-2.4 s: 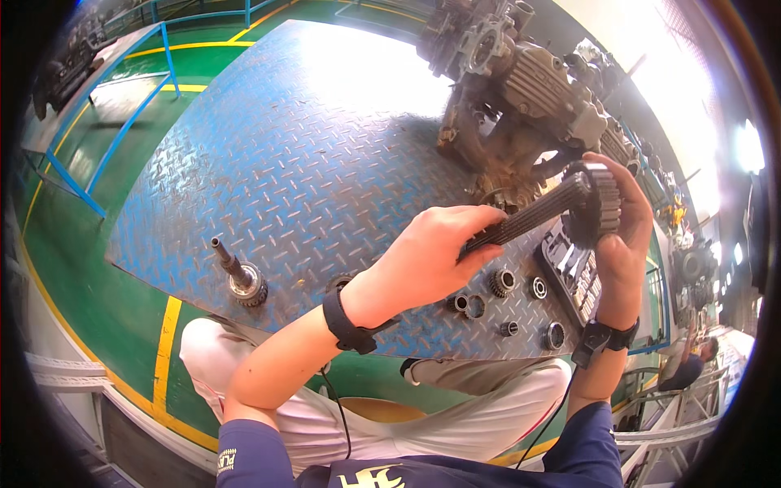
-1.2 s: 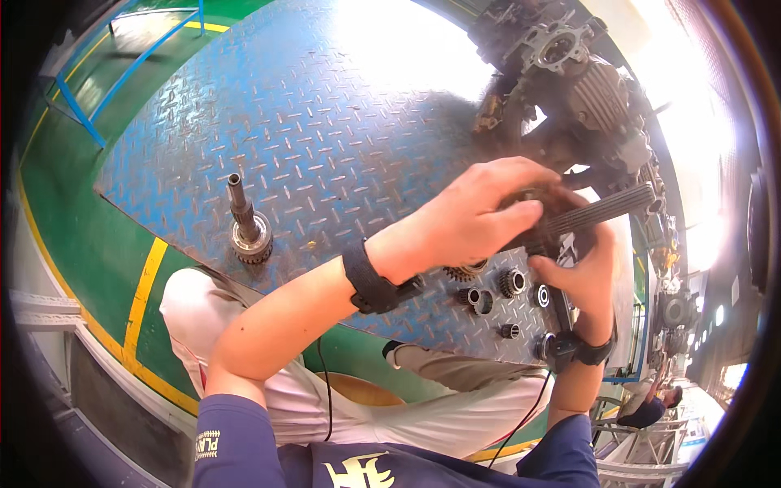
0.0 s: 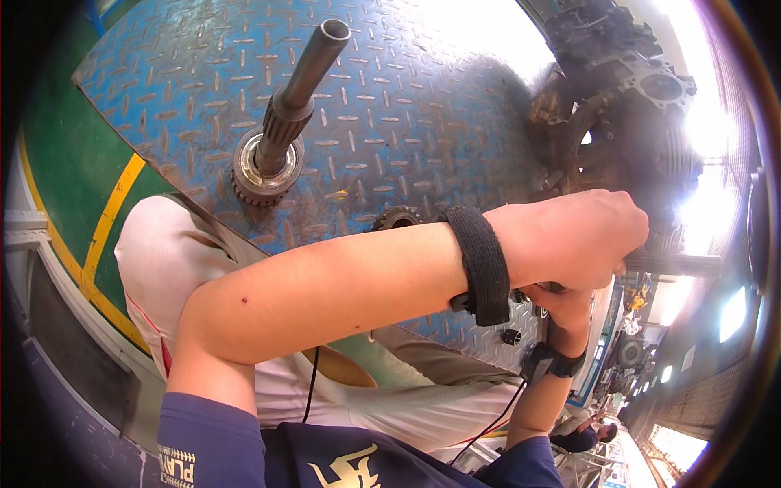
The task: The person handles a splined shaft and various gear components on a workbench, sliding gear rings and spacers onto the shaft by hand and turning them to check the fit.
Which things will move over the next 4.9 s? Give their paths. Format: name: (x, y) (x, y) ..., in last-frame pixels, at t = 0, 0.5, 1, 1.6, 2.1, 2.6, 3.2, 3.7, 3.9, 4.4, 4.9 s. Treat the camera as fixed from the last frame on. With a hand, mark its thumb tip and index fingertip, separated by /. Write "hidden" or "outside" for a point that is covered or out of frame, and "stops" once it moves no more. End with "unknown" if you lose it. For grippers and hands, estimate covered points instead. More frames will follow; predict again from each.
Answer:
long splined steel shaft: (647, 261) (644, 273) (641, 280) (643, 275) (642, 275) (640, 288) (622, 245) (599, 203) (590, 191) (598, 199) (599, 181)
toothed hub gear: (552, 287) (547, 289) (538, 291) (531, 284) (527, 283) (530, 285) (547, 276) (568, 265) (561, 260) (569, 262) (567, 255)
left hand: (600, 267)/(600, 262) (590, 287)/(597, 278) (599, 281)/(603, 276) (603, 282)/(606, 269) (603, 274)/(607, 268) (601, 288)/(607, 278) (596, 260)/(614, 239) (572, 246)/(594, 218) (565, 241)/(588, 204) (571, 252)/(595, 206) (575, 228)/(596, 198)
right hand: (525, 282)/(537, 256) (522, 288)/(533, 263) (523, 291)/(535, 268) (516, 293)/(531, 269) (493, 294)/(512, 260) (504, 276)/(522, 260) (562, 323)/(576, 304) (545, 350)/(555, 339) (543, 360)/(553, 349) (515, 362)/(537, 349) (528, 359)/(546, 345)

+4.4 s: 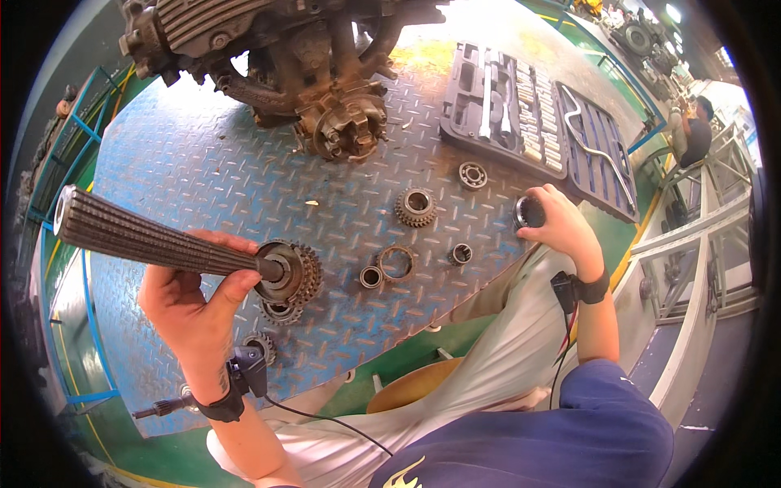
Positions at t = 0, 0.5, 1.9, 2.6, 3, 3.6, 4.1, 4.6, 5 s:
long splined steel shaft: (195, 254) (185, 242) (228, 207) (261, 171) (286, 164) (284, 202) (284, 212) (280, 212) (260, 216)
internally toothed sleeve ring: (530, 213) (526, 207) (503, 198) (157, 65) (249, 216) (320, 262) (329, 266) (315, 273) (292, 276)
left hand: (263, 273)/(217, 234) (240, 259)/(212, 226) (257, 250)/(247, 209) (269, 236)/(262, 185) (290, 243)/(286, 203) (289, 242)/(266, 192) (288, 245)/(276, 208) (281, 250)/(270, 215) (260, 261)/(262, 234)
right hand: (525, 234)/(532, 195) (526, 225)/(528, 188) (504, 233)/(498, 165) (212, 166)/outside (284, 253)/(246, 143) (307, 280)/(286, 232) (322, 287)/(302, 225) (301, 300)/(287, 228) (304, 309)/(275, 229)

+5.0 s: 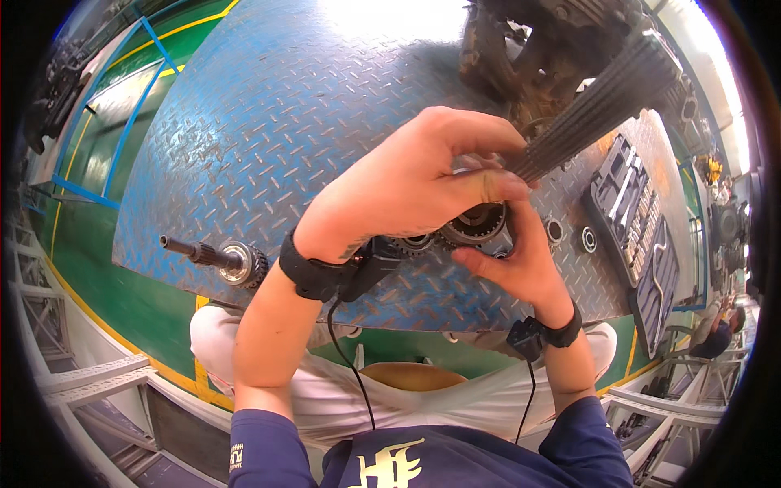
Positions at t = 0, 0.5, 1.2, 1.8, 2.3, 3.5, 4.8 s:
long splined steel shaft: (539, 159) (549, 167) (553, 162) (552, 160) (555, 163) (546, 166) (494, 132)
internally toothed sleeve ring: (475, 218) (486, 217) (494, 219) (493, 218) (495, 223) (490, 220) (465, 209)
left hand: (506, 189)/(520, 171) (521, 193)/(529, 169) (538, 192)/(529, 156) (536, 189)/(525, 151) (539, 191)/(531, 154) (527, 196)/(530, 161) (510, 180)/(508, 147)
right hand: (457, 253)/(482, 170) (465, 249)/(494, 177) (461, 240)/(500, 172) (458, 238)/(498, 175) (477, 254)/(498, 176) (463, 242)/(492, 180) (438, 238)/(484, 167)

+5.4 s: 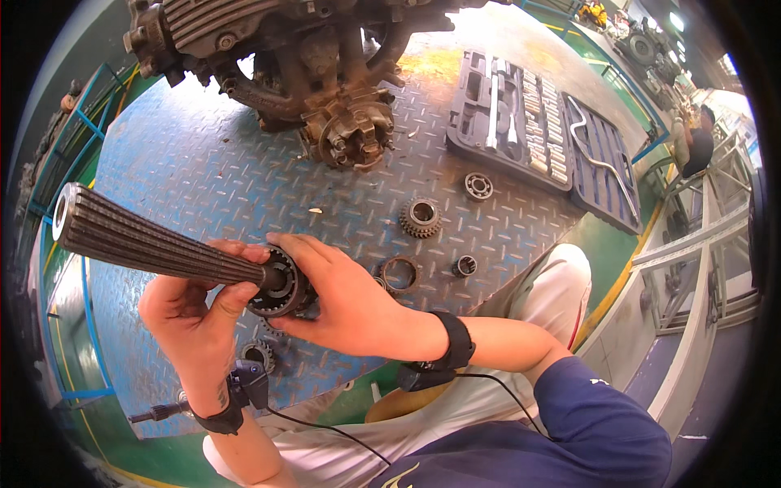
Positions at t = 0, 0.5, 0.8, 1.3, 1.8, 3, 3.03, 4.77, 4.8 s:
long splined steel shaft: (201, 260) (201, 289) (189, 272) (197, 265) (179, 267) (200, 259) (198, 257) (201, 279) (201, 277)
internally toothed sleeve ring: (279, 282) (264, 294) (260, 283) (266, 283) (255, 276) (269, 278) (271, 276) (267, 289) (267, 288)
left hand: (253, 283)/(232, 250) (253, 291)/(222, 255) (235, 286)/(209, 239) (232, 303)/(226, 267) (259, 277)/(246, 247) (236, 266)/(210, 237) (240, 266)/(212, 238) (229, 296)/(222, 256) (225, 294)/(219, 258)
right hand: (284, 320)/(276, 236) (280, 323)/(272, 246) (275, 320)/(264, 241) (277, 321)/(262, 244) (279, 314)/(265, 233) (275, 312)/(267, 233) (275, 311)/(267, 232) (276, 317)/(275, 237) (275, 318)/(274, 238)

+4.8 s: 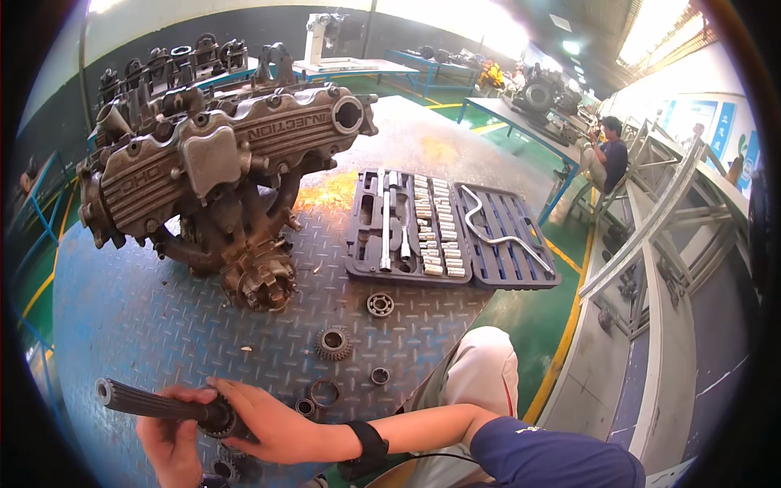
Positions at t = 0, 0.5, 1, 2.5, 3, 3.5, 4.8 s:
long splined steel shaft: (167, 407) (147, 400) (146, 418) (151, 409) (151, 399) (156, 409) (161, 404)
left hand: (188, 420)/(177, 393) (169, 417)/(152, 386) (179, 422)/(167, 394) (168, 416)/(155, 389) (198, 414)/(182, 397) (173, 424)/(161, 391) (179, 408)/(156, 391)
right hand: (230, 437)/(215, 377) (221, 450)/(201, 396) (224, 446)/(204, 397) (226, 450)/(203, 393) (236, 453)/(216, 390) (222, 452)/(193, 394) (226, 445)/(203, 385)

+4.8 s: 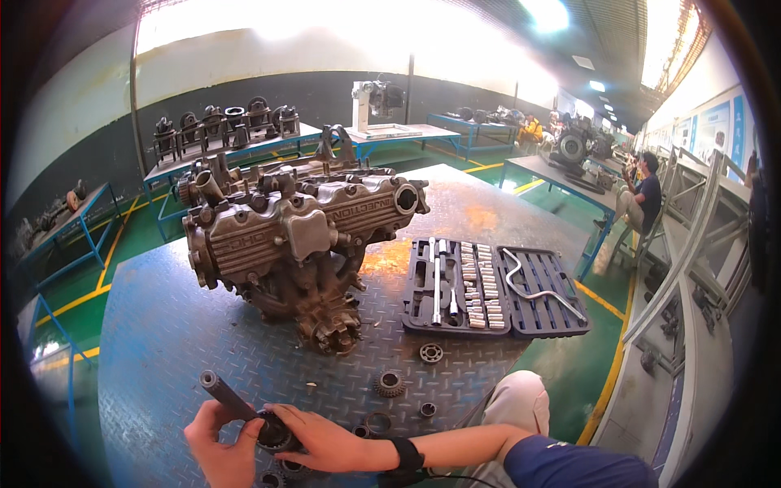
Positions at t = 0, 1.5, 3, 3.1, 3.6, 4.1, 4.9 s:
long splined steel shaft: (239, 407) (225, 415) (268, 391) (275, 394) (262, 403) (220, 408) (232, 399)
internally toothed sleeve ring: (276, 432) (270, 437) (261, 331) (323, 281) (453, 353) (449, 367) (450, 375)
left hand: (256, 412)/(236, 396) (244, 421)/(230, 398) (275, 412)/(259, 382) (279, 414)/(266, 388) (270, 421)/(258, 398) (235, 413)/(226, 398) (247, 410)/(229, 397)
right hand: (282, 454)/(272, 402) (279, 462)/(263, 407) (287, 362)/(279, 286) (366, 332)/(333, 251) (450, 370)/(454, 334) (453, 381)/(452, 352) (460, 394)/(451, 359)

